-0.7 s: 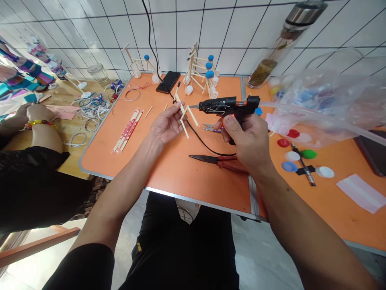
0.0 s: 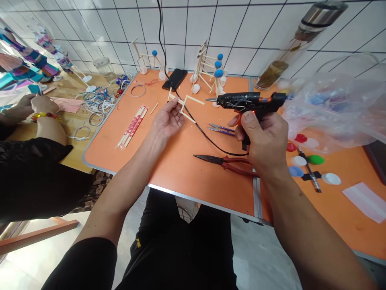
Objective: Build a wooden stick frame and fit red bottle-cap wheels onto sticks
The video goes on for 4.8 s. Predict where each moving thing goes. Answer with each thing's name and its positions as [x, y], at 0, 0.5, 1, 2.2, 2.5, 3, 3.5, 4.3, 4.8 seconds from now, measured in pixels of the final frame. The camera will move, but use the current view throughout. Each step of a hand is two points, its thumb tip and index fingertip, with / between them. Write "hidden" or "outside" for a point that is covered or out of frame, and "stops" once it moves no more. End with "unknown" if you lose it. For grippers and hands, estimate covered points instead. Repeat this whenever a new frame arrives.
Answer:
black hot glue gun: [250, 104] [241, 108] [249, 104] [241, 110] [243, 108] [274, 99] [257, 111] [251, 114] [242, 112]
fork-shaped wooden stick frame: [183, 105] [185, 104] [188, 106] [188, 109] [187, 109] [183, 108] [185, 111] [190, 113] [186, 121]
left hand: [179, 95]/[179, 98] [179, 96]/[181, 94] [188, 94]/[182, 95] [188, 91]/[184, 104] [186, 94]/[183, 102] [183, 93]/[179, 102] [184, 99]/[181, 103] [192, 101]/[187, 105] [192, 113]/[186, 115]
right hand: [240, 110]/[233, 123] [234, 113]/[229, 124] [241, 109]/[237, 121] [229, 114]/[229, 126] [232, 111]/[231, 123] [252, 113]/[265, 112] [248, 118]/[263, 115] [251, 123]/[264, 120] [239, 120]/[238, 119]

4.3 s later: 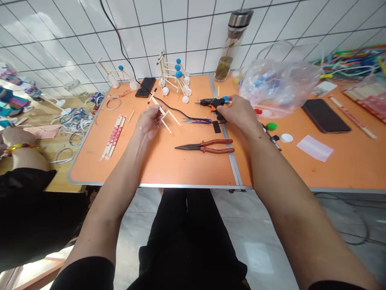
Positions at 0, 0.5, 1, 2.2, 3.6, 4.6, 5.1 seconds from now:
black hot glue gun: [215, 104] [206, 103] [212, 103] stops
fork-shaped wooden stick frame: [163, 114] [163, 122] [157, 122] [171, 128] stops
left hand: [162, 103]/[159, 108] [165, 113]/[160, 117] [158, 115]/[154, 116] [160, 120]/[164, 119] [150, 115]/[157, 114] unknown
right hand: [218, 111]/[225, 106] [206, 111]/[205, 110] [202, 112]/[197, 111] [203, 109]/[198, 110] [208, 108]/[202, 109] [212, 107]/[207, 108] [211, 109]/[207, 110]

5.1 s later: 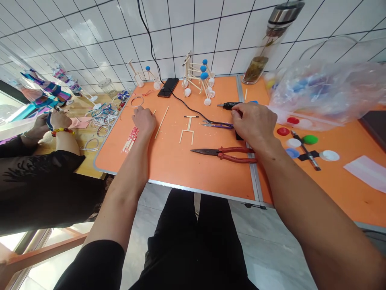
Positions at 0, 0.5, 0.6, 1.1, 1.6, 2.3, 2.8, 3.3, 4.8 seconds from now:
short wooden stick: [154, 112] [201, 118] [206, 120] [205, 122] [205, 122] [174, 96] [182, 83] [184, 91] [183, 90]
left hand: [151, 115]/[152, 116] [193, 118]/[191, 121] [200, 121]/[196, 124] [201, 121]/[194, 124] [198, 126]/[196, 129] [168, 104]/[171, 106] [174, 96]/[175, 95] [178, 95]/[180, 97] [176, 95]/[179, 94]
right hand: [237, 112]/[231, 113] [215, 118]/[209, 110] [211, 120]/[204, 116] [214, 123]/[210, 123] [212, 121]/[209, 122] [216, 120]/[211, 122] [216, 119]/[210, 123] stops

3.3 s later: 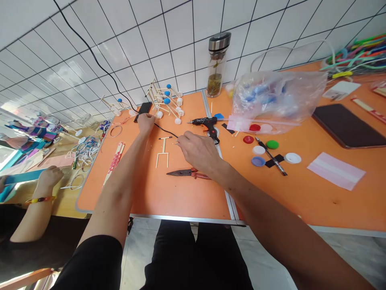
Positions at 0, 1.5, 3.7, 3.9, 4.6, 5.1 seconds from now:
short wooden stick: [156, 116] [156, 115] [156, 115] [156, 115] [156, 123] [155, 132]
right hand: [183, 142]/[180, 145] [184, 142]/[183, 146] [184, 143]/[182, 146] [184, 143]/[181, 146] [194, 133]/[191, 135] [197, 160]/[194, 155]

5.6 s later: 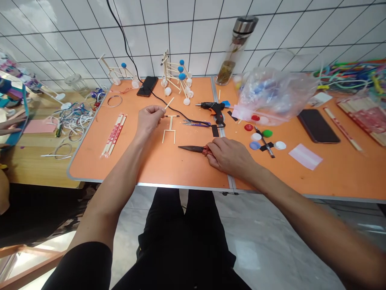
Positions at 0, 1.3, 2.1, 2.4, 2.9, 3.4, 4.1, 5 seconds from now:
red-handled needle-nose pliers: [204, 150] [193, 114] [197, 112] [195, 111] [190, 117] [194, 114] [194, 114] [192, 120]
short wooden stick: [169, 103] [190, 102] [175, 98] [175, 98] [194, 109] [197, 111] [179, 99] [189, 108]
left hand: [164, 112]/[164, 113] [192, 113]/[188, 114] [175, 106]/[170, 111] [175, 105]/[169, 112] [195, 116]/[187, 121] [198, 117]/[189, 121] [176, 107]/[174, 113] [184, 116]/[182, 119]
right hand: [207, 151]/[209, 150] [192, 116]/[190, 124] [192, 119]/[190, 128] [190, 122]/[188, 126] [192, 117]/[190, 132] [192, 133]/[191, 128] [189, 123]/[193, 132] [195, 131]/[190, 123]

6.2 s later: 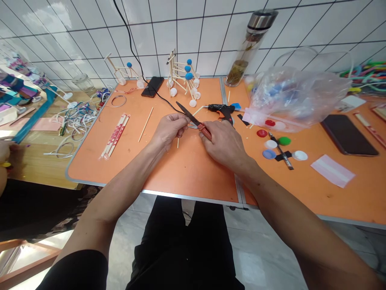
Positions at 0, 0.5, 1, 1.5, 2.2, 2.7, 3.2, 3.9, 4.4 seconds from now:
red-handled needle-nose pliers: [199, 125] [200, 125] [193, 131] [192, 146] [204, 154] [215, 161] [220, 153] stops
short wooden stick: [197, 112] [197, 112] [185, 123] [182, 138] [192, 148] [190, 129] [178, 114] [169, 107] hidden
left hand: [192, 120]/[186, 125] [193, 122]/[187, 125] [184, 110]/[183, 118] [201, 125]/[187, 131] [209, 135]/[199, 140] [199, 119]/[193, 126] [181, 103]/[177, 112] [173, 108]/[170, 117] [176, 129]/[171, 130]
right hand: [201, 133]/[200, 132] [202, 134]/[200, 132] [191, 144]/[193, 143] [188, 158]/[198, 159] [201, 167]/[207, 165] [217, 167]/[222, 168] [223, 161]/[223, 151] [196, 123]/[192, 122] [195, 126]/[192, 128]

